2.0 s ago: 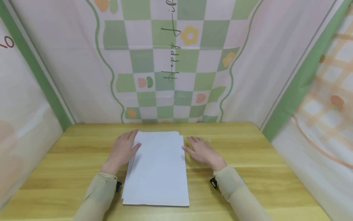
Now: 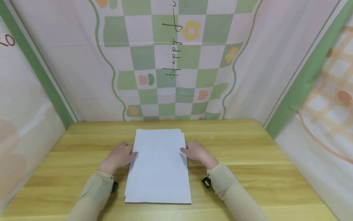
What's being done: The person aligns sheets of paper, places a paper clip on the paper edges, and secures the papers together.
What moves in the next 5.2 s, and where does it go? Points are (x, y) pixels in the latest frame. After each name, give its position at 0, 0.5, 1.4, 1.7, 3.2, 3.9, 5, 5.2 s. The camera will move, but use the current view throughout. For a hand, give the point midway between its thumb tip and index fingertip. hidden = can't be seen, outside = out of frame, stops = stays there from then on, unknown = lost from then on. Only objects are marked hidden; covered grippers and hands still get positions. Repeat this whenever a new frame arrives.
left hand: (141, 154) (142, 151) (143, 150) (144, 149) (146, 148) (146, 151) (148, 147) (148, 148)
right hand: (192, 152) (191, 151) (190, 151) (190, 151) (189, 150) (189, 147) stops

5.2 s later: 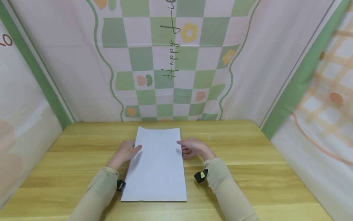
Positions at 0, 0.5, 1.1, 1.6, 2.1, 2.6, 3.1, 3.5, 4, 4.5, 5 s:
stack of white paper: (156, 161) (156, 162) (156, 161) (156, 160) (158, 161) (158, 161) (158, 156) (158, 153) (157, 150) (157, 147) (157, 144)
left hand: (146, 148) (146, 148) (144, 147) (142, 145) (144, 147) (143, 149) (143, 145) (142, 141) (141, 139) (140, 135) (139, 133)
right hand: (187, 145) (185, 145) (185, 144) (186, 142) (186, 146) (187, 145) (188, 141) (188, 137) (188, 134) (188, 130) (187, 128)

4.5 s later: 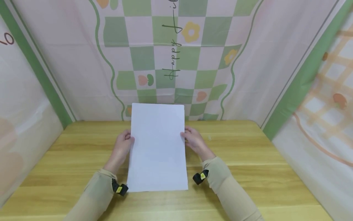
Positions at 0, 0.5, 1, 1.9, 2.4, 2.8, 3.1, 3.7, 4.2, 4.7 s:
stack of white paper: (158, 147) (158, 144) (158, 139) (158, 131) (158, 129) (158, 128) stops
left hand: (141, 135) (140, 133) (139, 130) (139, 124) (139, 123) (138, 123) (138, 122) (138, 122) stops
right hand: (189, 130) (188, 128) (188, 125) (190, 119) (191, 117) (191, 115) (191, 114) (191, 114) (189, 115) (189, 116)

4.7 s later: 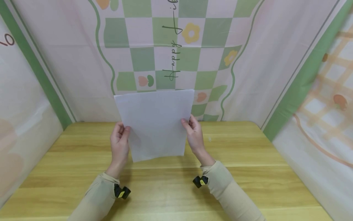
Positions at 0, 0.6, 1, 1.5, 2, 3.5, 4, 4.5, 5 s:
left hand: (136, 125) (136, 125) (136, 125) (139, 125) (143, 132) (142, 140) (141, 148) stops
right hand: (189, 117) (188, 119) (189, 120) (188, 120) (183, 131) (184, 142) (186, 149) stops

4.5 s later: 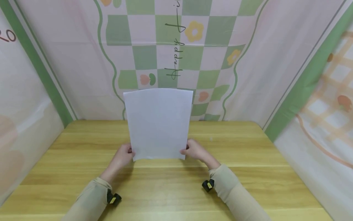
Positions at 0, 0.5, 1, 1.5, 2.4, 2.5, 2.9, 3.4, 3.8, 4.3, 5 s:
left hand: (143, 150) (143, 149) (143, 146) (144, 141) (144, 137) (143, 137) (142, 134) (142, 133) (142, 130) stops
right hand: (187, 150) (187, 148) (188, 147) (188, 146) (186, 143) (186, 141) (186, 135) (186, 133) (185, 130) (185, 124) (184, 122)

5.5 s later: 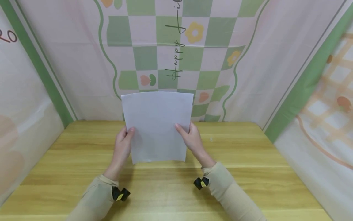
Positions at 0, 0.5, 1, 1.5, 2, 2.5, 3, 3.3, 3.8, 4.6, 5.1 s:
left hand: (141, 124) (141, 123) (139, 121) (139, 118) (139, 116) (139, 115) (139, 114) (138, 113) stops
right hand: (185, 122) (185, 121) (186, 120) (186, 118) (186, 117) (187, 116) (186, 116) (186, 115) stops

